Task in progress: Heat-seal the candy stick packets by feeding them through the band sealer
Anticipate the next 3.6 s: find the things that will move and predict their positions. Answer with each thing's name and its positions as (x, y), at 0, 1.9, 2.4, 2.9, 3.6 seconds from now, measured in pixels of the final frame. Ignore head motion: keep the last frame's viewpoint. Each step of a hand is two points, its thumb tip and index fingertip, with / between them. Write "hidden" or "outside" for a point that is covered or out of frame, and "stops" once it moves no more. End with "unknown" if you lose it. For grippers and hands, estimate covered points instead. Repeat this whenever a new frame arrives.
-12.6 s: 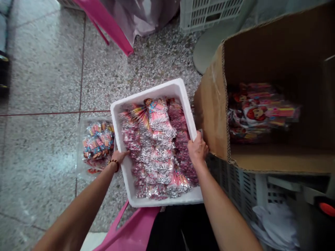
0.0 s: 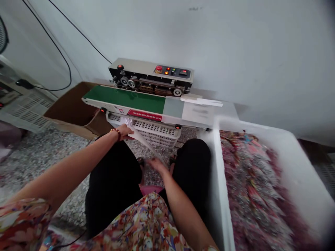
left hand: (139, 132)/(135, 128) (155, 123)/(154, 123) (164, 125)/(162, 121) (166, 125)/(165, 125) (163, 121)/(155, 115)

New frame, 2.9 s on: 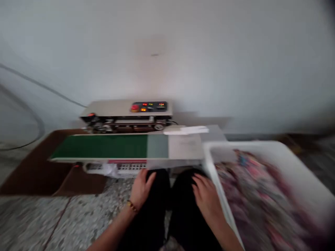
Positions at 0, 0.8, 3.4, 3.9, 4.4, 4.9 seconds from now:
bunch of candy stick packets: hidden (259, 168) hidden hidden hidden (207, 157)
left hand: (153, 173)/(152, 169) (148, 170)/(139, 161) (165, 183)/(167, 176) (168, 185)/(170, 177) (172, 181)/(172, 171) (199, 158)/(201, 141)
right hand: (196, 185)/(190, 179) (254, 185)/(244, 178) unknown

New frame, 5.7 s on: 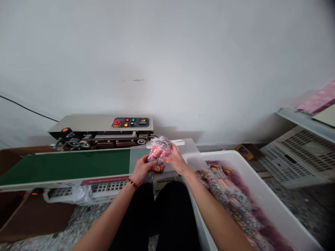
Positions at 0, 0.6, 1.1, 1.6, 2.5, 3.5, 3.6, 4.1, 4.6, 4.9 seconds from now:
bunch of candy stick packets: (159, 154) (162, 159) (161, 158) (170, 159) (162, 158) (166, 157) stops
pink candy stick packet with cartoon girl: hidden hidden hidden (151, 157) (125, 158) (43, 157) (43, 157) hidden hidden hidden
pink candy stick packet with cartoon girl: hidden hidden hidden hidden hidden (149, 156) (150, 156) (145, 157) (101, 158) (101, 158)
left hand: (159, 161)/(156, 157) (156, 151)/(153, 152) (149, 148)/(148, 150) (153, 157)/(154, 150) (129, 154)/(132, 149) (149, 159)/(151, 150) (150, 158)/(153, 149) (140, 158)/(143, 149) (148, 160)/(152, 150) (140, 159)/(144, 150)
right hand: (163, 155)/(164, 142) (160, 153)/(164, 147) (164, 149)/(167, 147) (171, 150)/(173, 141) (156, 153)/(156, 150) (159, 155)/(157, 151) stops

